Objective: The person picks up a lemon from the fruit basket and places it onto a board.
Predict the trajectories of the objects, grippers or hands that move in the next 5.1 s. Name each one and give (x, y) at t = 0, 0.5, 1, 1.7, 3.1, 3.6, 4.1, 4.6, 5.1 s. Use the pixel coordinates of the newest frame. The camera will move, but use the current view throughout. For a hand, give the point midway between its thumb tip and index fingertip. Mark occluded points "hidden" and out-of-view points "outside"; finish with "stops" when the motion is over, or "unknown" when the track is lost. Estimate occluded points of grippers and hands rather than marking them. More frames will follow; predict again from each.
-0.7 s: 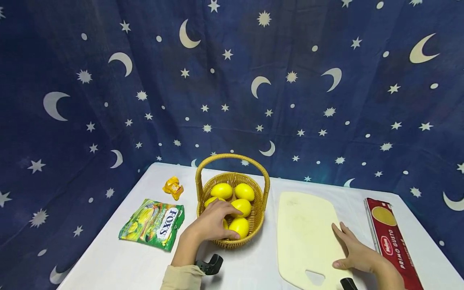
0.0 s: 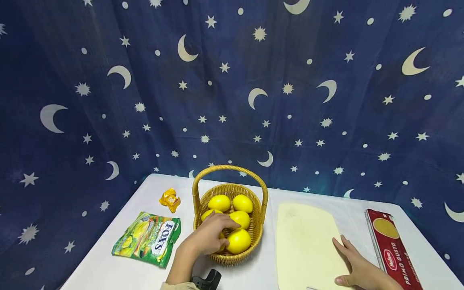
yellow lemon: (239, 241) (240, 241) (241, 240) (239, 234) (306, 236) (297, 216) (294, 216) stops
left hand: (236, 238) (243, 244) (245, 243) (242, 236) (307, 235) (297, 216) (300, 216) (293, 213) (293, 213)

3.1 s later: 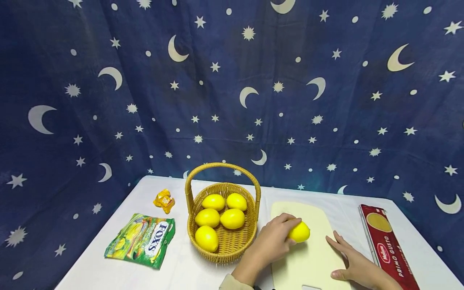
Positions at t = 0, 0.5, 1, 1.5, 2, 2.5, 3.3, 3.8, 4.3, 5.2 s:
yellow lemon: (299, 232) (290, 213) (287, 213) stops
left hand: (300, 231) (291, 213) (294, 213) (287, 210) (287, 210) (286, 211) (308, 218) (279, 223) (243, 209) (243, 216)

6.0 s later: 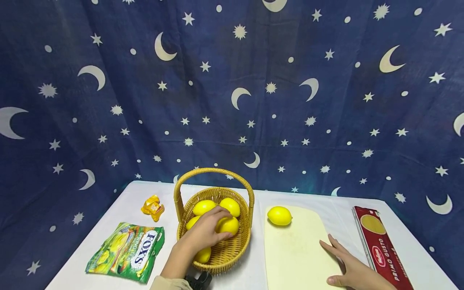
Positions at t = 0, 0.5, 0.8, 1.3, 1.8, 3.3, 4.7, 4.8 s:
yellow lemon: (228, 226) (229, 226) (230, 227) (231, 228) hidden (225, 220) (287, 247) (286, 247)

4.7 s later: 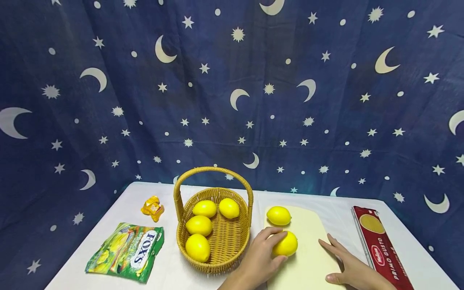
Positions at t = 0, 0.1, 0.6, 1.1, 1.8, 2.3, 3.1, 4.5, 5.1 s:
yellow lemon: (284, 244) (283, 244) (279, 239) (280, 237) stops
left hand: (290, 246) (288, 246) (283, 242) (281, 239) stops

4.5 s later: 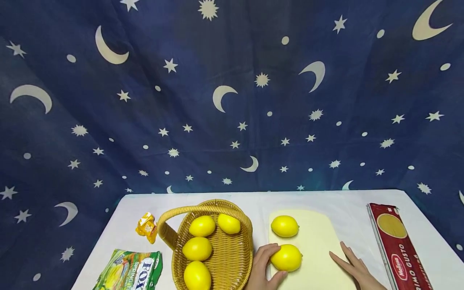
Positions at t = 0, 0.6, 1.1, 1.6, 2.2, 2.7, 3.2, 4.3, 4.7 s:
left hand: (286, 261) (287, 260) (286, 258) (285, 256) (293, 265) (296, 271) (252, 254) (232, 234) (240, 237)

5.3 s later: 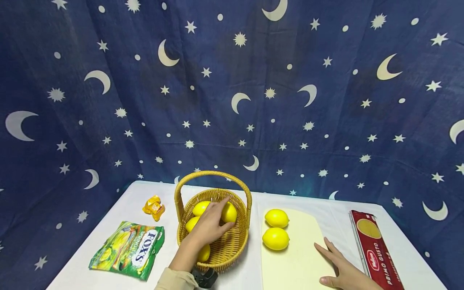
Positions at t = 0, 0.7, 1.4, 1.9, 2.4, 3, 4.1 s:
yellow lemon: (228, 213) (227, 217) (230, 217) (231, 220) (231, 222) (231, 224) (230, 229)
left hand: (233, 212) (234, 219) (232, 219) (234, 219) (235, 221) (238, 226) (236, 229)

